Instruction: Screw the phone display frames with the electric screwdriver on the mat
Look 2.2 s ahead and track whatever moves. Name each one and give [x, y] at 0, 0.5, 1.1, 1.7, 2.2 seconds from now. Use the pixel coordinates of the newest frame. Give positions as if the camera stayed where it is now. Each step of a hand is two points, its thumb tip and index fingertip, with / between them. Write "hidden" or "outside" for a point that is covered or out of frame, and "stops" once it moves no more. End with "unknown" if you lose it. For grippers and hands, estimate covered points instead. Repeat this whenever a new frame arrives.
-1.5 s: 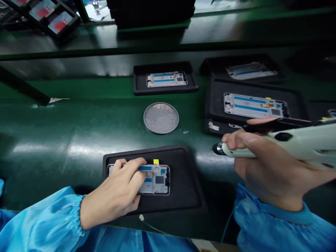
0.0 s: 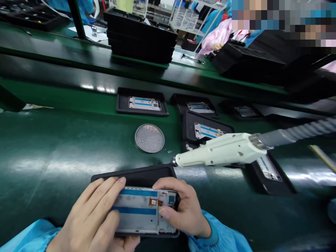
right hand: [157, 209]/[153, 190] [157, 206]/[153, 190] [161, 207]/[154, 185] [162, 205]/[156, 188] [165, 208]/[156, 189]

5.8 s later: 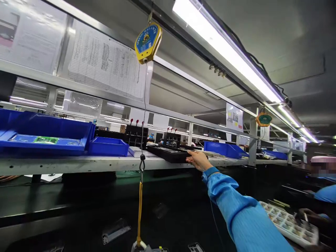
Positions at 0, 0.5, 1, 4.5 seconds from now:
white electric screwdriver: [141, 248] [141, 248] outside outside
black foam tray: [171, 154] [175, 162] stops

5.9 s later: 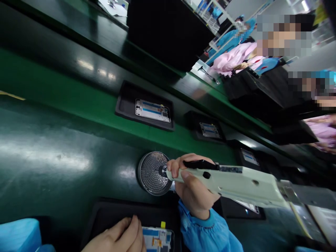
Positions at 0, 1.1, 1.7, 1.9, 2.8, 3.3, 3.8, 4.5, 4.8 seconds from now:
white electric screwdriver: [231, 183] hidden outside outside outside hidden hidden hidden hidden
phone display frame with blue strips: [147, 240] [143, 239] [141, 244] [140, 243] [142, 245] outside outside outside hidden
left hand: [135, 246]/[142, 235] outside/[143, 240] outside/[144, 244] outside/[143, 244] outside/[147, 233] outside outside outside outside
right hand: [184, 168]/[190, 162] [244, 241]/[264, 224] outside/[194, 244] outside/[191, 243] outside/[187, 245] outside unknown

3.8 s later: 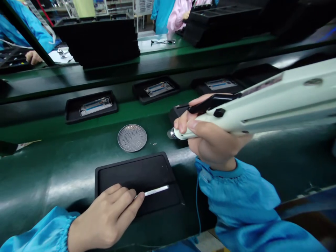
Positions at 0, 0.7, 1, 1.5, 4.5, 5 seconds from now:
white electric screwdriver: [257, 106] [259, 105] [254, 105] [248, 106] [196, 104] [149, 113]
phone display frame with blue strips: [143, 195] [145, 198] [145, 198] [145, 197] [9, 120] [9, 120]
left hand: [129, 208]/[144, 195] [134, 210]/[150, 195] [134, 208]/[152, 194] [132, 207]/[154, 193] unknown
right hand: [190, 122]/[199, 107] [185, 124]/[200, 104] [183, 121]/[193, 107] [180, 121]/[187, 108] [166, 110]/[172, 102] [131, 120]/[135, 114]

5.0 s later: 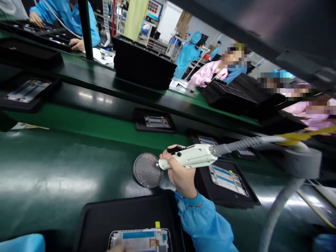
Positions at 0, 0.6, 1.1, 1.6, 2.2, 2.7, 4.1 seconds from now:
white electric screwdriver: [189, 157] [184, 159] [205, 189] [183, 210] [177, 210] [171, 214] [323, 239]
phone display frame with blue strips: hidden [133, 208] [122, 205] [115, 211] [115, 213] [115, 213] hidden
right hand: [165, 154]/[171, 149] [160, 156]/[164, 152] [175, 181]/[178, 170] [158, 205]/[158, 193] [156, 206]/[156, 193] [153, 208]/[154, 203] [231, 201]/[247, 197]

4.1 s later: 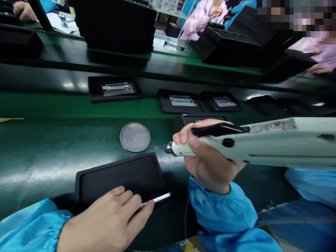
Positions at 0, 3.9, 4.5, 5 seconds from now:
white electric screwdriver: [255, 141] [224, 111] [218, 117] [213, 121]
phone display frame with blue strips: [144, 204] hidden hidden outside
phone display frame with blue strips: [118, 89] hidden hidden [134, 191]
black foam tray: [114, 88] hidden hidden [105, 178]
left hand: [132, 214]/[152, 201] [200, 120]/[192, 119] unknown
right hand: [188, 137]/[199, 128] [254, 83]/[248, 79] unknown

